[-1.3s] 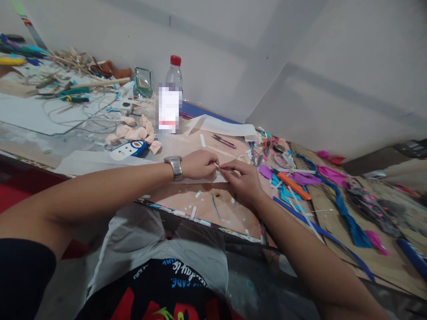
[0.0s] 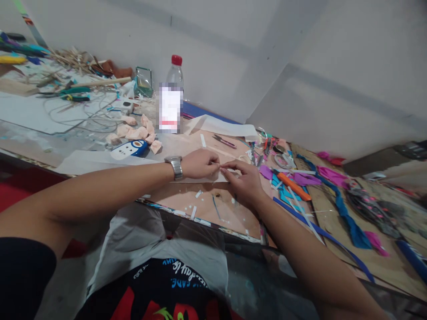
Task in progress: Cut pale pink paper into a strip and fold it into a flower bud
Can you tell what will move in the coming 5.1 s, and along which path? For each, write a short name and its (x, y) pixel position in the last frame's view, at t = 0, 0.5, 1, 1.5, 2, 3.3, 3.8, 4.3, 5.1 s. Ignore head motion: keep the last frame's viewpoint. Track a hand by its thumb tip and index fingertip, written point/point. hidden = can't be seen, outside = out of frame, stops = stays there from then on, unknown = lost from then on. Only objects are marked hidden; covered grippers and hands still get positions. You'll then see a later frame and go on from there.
right hand: (222, 169)/(221, 167) (222, 168)/(222, 167) (222, 169)/(221, 166) (225, 167)/(224, 167) (223, 169)/(222, 168) (223, 167)/(223, 166) (223, 169)/(222, 167) (226, 172)/(220, 167) (231, 172)/(222, 165)

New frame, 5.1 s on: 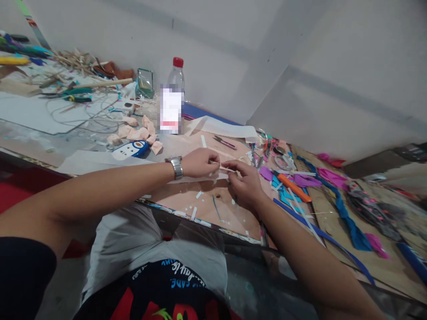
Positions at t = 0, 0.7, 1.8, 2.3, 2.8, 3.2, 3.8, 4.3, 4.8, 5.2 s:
left hand: (217, 165)/(216, 170) (217, 164)/(216, 171) (219, 166)/(217, 172) (220, 166)/(219, 170) (222, 166)/(219, 170) (225, 168)/(220, 168) (222, 167)/(217, 169) stops
right hand: (231, 173)/(222, 166) (229, 170)/(222, 165) (223, 170)/(221, 167) stops

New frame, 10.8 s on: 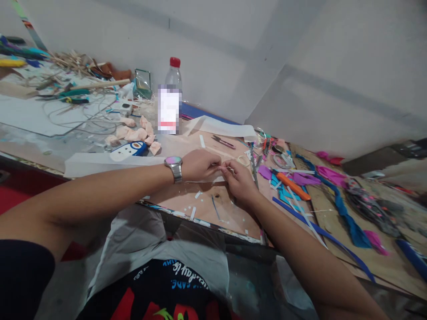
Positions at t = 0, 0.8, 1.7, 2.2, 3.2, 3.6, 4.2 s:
left hand: (223, 167)/(214, 170) (225, 167)/(219, 169) (220, 168)/(214, 169) (219, 168)/(215, 170) (214, 167)/(215, 170) (213, 166)/(213, 171) (220, 169)/(213, 173)

